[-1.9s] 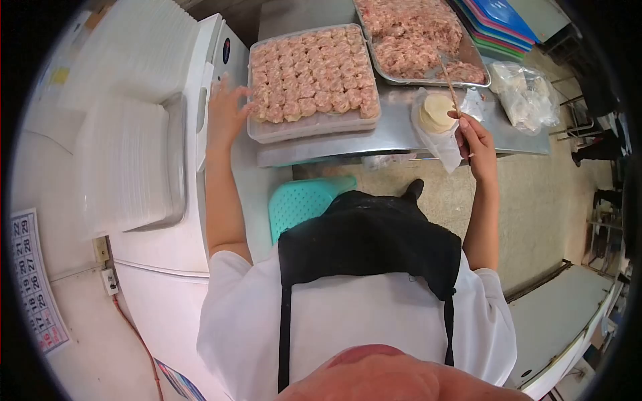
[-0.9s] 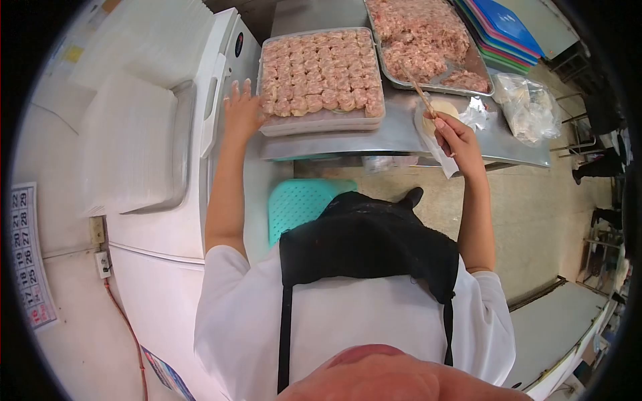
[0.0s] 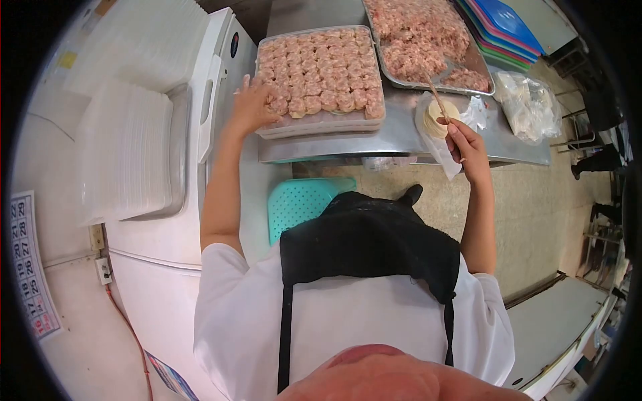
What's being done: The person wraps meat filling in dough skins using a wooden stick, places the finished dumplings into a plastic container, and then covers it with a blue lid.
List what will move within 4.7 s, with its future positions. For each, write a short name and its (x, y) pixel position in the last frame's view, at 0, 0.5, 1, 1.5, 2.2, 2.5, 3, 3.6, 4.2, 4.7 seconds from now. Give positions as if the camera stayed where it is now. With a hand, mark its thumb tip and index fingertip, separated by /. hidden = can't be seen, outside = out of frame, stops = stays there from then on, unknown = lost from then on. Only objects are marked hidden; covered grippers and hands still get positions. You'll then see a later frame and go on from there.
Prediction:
wooden stick: (438, 100) (428, 100) (431, 99) (423, 95) (434, 96) (453, 95) (459, 103) (477, 100) (492, 81) (503, 71)
left hand: (275, 118)/(267, 98) (258, 114)/(257, 96) (257, 116)/(251, 100) (293, 121)/(290, 94) (336, 117)/(325, 87) (352, 113)/(341, 81) (342, 109)/(334, 86) (354, 100)/(346, 82) (334, 91)/(328, 74) (346, 110)/(333, 75)
right hand: (451, 125)/(439, 120) (440, 119)/(428, 115) (444, 121)/(432, 117) (438, 119)/(427, 116) (445, 119)/(433, 116) (460, 121)/(448, 117) (462, 125)/(450, 122) (478, 123)/(466, 118) (490, 98)/(479, 96) (499, 84)/(490, 86)

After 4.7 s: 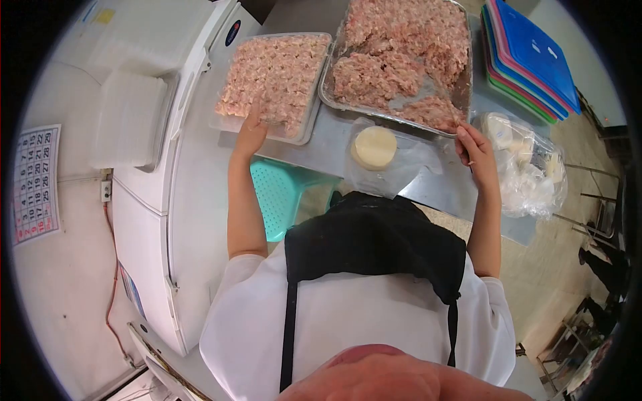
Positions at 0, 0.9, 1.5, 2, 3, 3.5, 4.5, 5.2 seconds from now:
wooden stick: (454, 112) (467, 108) (463, 102) (425, 100) (457, 123) (457, 123) (457, 123) (422, 111)
stack of round dough skins: (374, 146) (374, 146) (374, 146) (379, 146) (376, 108) (405, 91) (396, 146) (369, 148)
left hand: (263, 126)/(260, 92) (217, 111)/(232, 109) (194, 114)/(214, 112) (373, 149)/(378, 129) (353, 102)/(371, 97) (330, 75)/(399, 79) (350, 150)/(353, 134) (353, 136)/(350, 129)
right hand: (461, 128)/(451, 127) (478, 130)/(466, 126) (472, 138)/(465, 130) (440, 113)/(445, 114) (385, 111)/(383, 99) (404, 101)/(395, 86) (397, 131)/(393, 119) (449, 120)/(446, 108)

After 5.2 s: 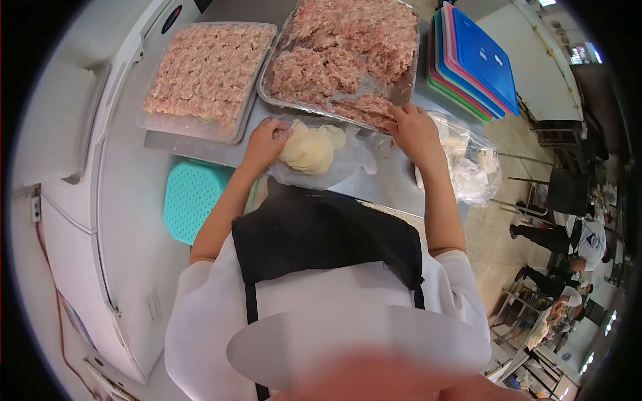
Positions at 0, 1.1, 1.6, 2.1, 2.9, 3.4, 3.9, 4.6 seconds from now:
wooden stick: (369, 111) (396, 125) (394, 83) (372, 58) (357, 96) (338, 111) (355, 108) (354, 118)
round dough skin: hidden hidden (326, 132) (297, 131) (335, 132) (306, 119) (320, 131) (298, 104)
left hand: (290, 134)/(286, 127) (315, 160)/(315, 150) (308, 126)/(311, 127) (283, 119)/(290, 118) (326, 142)/(320, 136) (307, 131)/(303, 120) (299, 138)/(311, 121) (293, 105)/(291, 102)
right hand: (393, 120)/(391, 108) (422, 118)/(428, 121) (404, 86)/(416, 89) (396, 62)/(402, 63) (384, 101)/(388, 105) (351, 116)/(359, 118) (378, 109)/(384, 111) (372, 125)/(384, 128)

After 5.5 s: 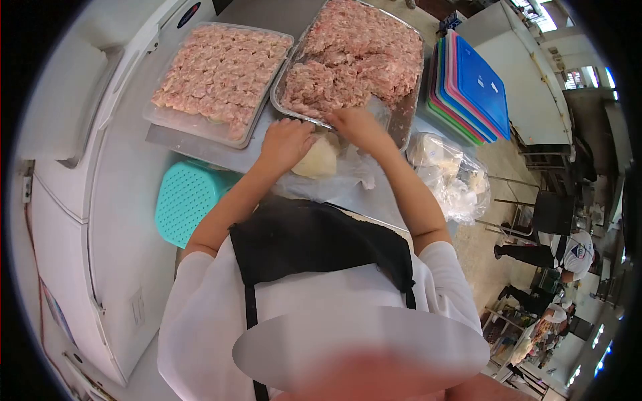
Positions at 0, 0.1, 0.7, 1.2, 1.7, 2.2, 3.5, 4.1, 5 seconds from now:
wooden stick: (321, 113) (343, 118) (341, 127) (338, 121) (336, 111) (351, 98) (381, 115) (367, 111) (261, 133)
round dough skin: hidden hidden (314, 124) (281, 104) (260, 105) (293, 81) (330, 94) (315, 98) (224, 122)
left hand: (315, 141)/(307, 134) (317, 141)/(309, 135) (305, 127)/(301, 124) (272, 107)/(267, 99) (254, 98)/(245, 97) (283, 74)/(293, 68) (349, 110)/(355, 68) (329, 113)/(323, 90) (240, 141)/(244, 111)
right hand: (333, 120)/(337, 121) (351, 116)/(358, 120) (367, 130)/(374, 131) (352, 127)/(360, 130) (346, 115)/(352, 116) (356, 103)/(352, 116) (403, 129)/(395, 125) (383, 122)/(379, 113) (288, 152)/(287, 139)

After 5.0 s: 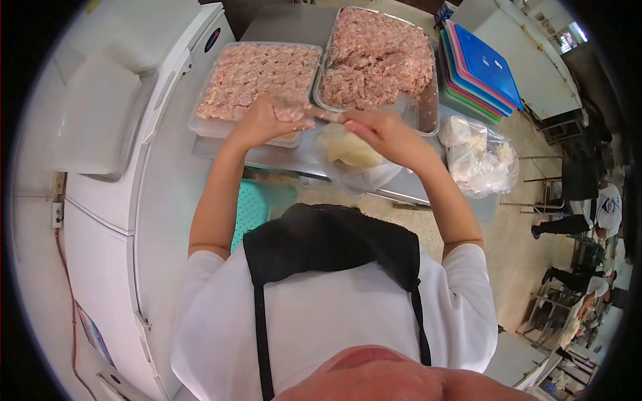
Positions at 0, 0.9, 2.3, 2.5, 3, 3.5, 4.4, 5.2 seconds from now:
wooden stick: (325, 115) (295, 118) (397, 115) (406, 118) (416, 115) (425, 114) (385, 109) (401, 89)
round dough skin: (288, 111) (245, 116) (263, 119) hidden hidden hidden hidden hidden
round dough skin: hidden hidden hidden hidden hidden hidden (361, 131) (347, 58)
left hand: (305, 126)/(304, 102) (248, 131)/(250, 105) (252, 124)/(264, 99) (258, 118)/(263, 99) (376, 159)/(379, 147) (377, 143)/(374, 137) (350, 121)/(352, 120) (340, 48)/(344, 45)
right hand: (352, 127)/(347, 120) (329, 143)/(327, 135) (402, 152)/(399, 141) (423, 137)/(422, 133) (416, 119)/(416, 121) (433, 116)/(435, 119) (399, 115)/(402, 122) (411, 101)/(407, 111)

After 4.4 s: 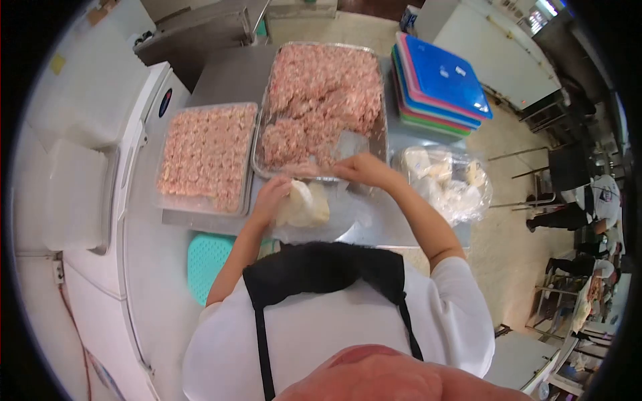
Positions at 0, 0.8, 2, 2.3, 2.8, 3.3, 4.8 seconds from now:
wooden stick: (319, 168) (323, 152) (369, 179) stops
round dough skin: (300, 193) (270, 123) (275, 98) (288, 112) (280, 132) stops
left hand: (286, 186)/(290, 184) (259, 115)/(266, 107) (270, 92)/(271, 84) (284, 106)/(287, 96) (278, 128)/(275, 122) stops
right hand: (337, 170)/(345, 173) (340, 159)/(342, 167) (413, 77)/(407, 83) (388, 129)/(379, 112) (452, 200)/(455, 195) (443, 214)/(444, 214) (448, 193)/(448, 192)

